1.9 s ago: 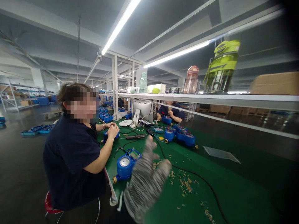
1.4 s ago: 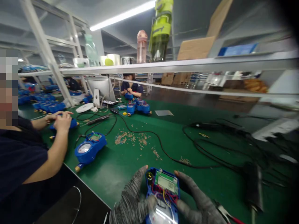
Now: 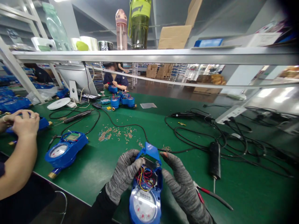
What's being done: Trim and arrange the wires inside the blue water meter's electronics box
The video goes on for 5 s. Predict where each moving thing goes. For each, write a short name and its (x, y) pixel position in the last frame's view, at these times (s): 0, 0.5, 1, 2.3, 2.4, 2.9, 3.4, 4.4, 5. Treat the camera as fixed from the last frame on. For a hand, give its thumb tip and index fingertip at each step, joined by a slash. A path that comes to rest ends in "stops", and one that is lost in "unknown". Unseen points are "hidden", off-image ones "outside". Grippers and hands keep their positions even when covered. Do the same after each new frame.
blue water meter: (146, 195) (146, 199) (148, 203) (145, 203) (145, 203) (146, 203) (146, 203) hidden (147, 204)
LCD circuit board module with wires: (151, 157) (149, 163) (157, 171) (159, 174) (160, 175) (162, 176) (163, 177) hidden (164, 179)
red-handled cutting pliers: (201, 192) (201, 192) (201, 192) (174, 191) (175, 193) (175, 198) (175, 199) (174, 202) (173, 202)
left hand: (144, 160)/(143, 156) (146, 158)/(143, 154) (155, 162)/(151, 157) (162, 167)/(160, 168) (162, 167)/(160, 169) (165, 169)/(164, 171) (167, 171)/(165, 173) unknown
right hand: (163, 169)/(165, 155) (161, 176)/(162, 161) (210, 220)/(211, 194) (185, 182)/(177, 171) (187, 181)/(178, 172) (186, 180)/(178, 177) (186, 180)/(179, 178) (183, 181)/(181, 183) (181, 181)/(179, 182)

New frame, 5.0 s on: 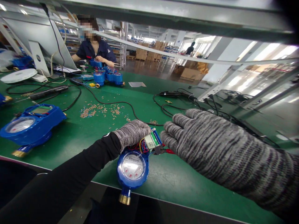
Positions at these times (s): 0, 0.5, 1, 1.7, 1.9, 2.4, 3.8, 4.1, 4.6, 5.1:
red-handled cutting pliers: (165, 149) (167, 150) (170, 151) (171, 151) (170, 150) (168, 150) stops
right hand: (171, 136)/(168, 139) (176, 138)/(172, 141) (180, 145)/(173, 141) (181, 147)/(175, 143) (181, 148)/(174, 141) (178, 147)/(170, 140) (178, 147)/(171, 141) (176, 148)/(170, 141) (175, 149)/(171, 143) (175, 148)/(169, 140)

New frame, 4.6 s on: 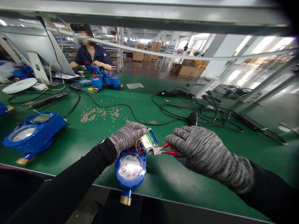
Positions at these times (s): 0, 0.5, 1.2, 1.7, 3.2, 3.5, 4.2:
LCD circuit board module with wires: (149, 139) (148, 140) (148, 139) (148, 139) hidden hidden (134, 128)
red-handled cutting pliers: (166, 150) (164, 149) (164, 148) (164, 148) (184, 147) (184, 152) (186, 155)
right hand: (172, 147)/(168, 142) (172, 146)/(165, 139) (171, 145)/(165, 139) (169, 146)/(164, 140) (183, 150)/(186, 143) (181, 153)/(185, 146) (142, 139)/(140, 140)

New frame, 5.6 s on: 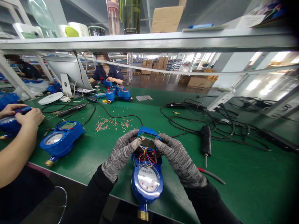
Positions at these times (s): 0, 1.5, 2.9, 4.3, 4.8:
blue water meter: (147, 175) (142, 176) (143, 169) (135, 166) (134, 164)
LCD circuit board module with wires: (149, 138) (148, 140) (141, 141) (124, 134) (124, 134)
left hand: (142, 140)/(141, 134) (132, 144)/(129, 146) (136, 145)/(136, 137) (121, 133)/(125, 137) (120, 134)/(125, 138)
right hand: (154, 141)/(152, 140) (155, 143)/(158, 142) (152, 134)/(147, 136) (145, 142)/(143, 134) (143, 131)/(141, 132)

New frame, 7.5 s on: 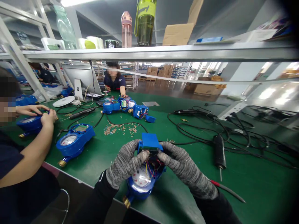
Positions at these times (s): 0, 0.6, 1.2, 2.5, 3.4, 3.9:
LCD circuit board module with wires: (150, 146) (156, 141) (153, 140) (150, 142) stops
left hand: (146, 153)/(147, 144) (147, 154)/(149, 145) (139, 148)/(138, 151) (136, 148)/(139, 145) (144, 148)/(143, 148) (142, 147)/(140, 148)
right hand: (158, 153)/(153, 145) (162, 149)/(160, 140) (158, 145)/(155, 141) (157, 145)/(156, 146) stops

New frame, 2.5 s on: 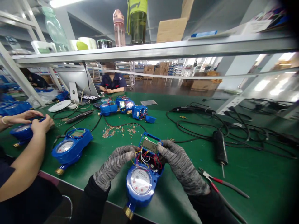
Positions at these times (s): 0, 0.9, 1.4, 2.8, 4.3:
left hand: (135, 152)/(138, 148) (144, 151)/(143, 151) (141, 150)/(139, 151) (145, 156)/(144, 136) (148, 154)/(148, 157)

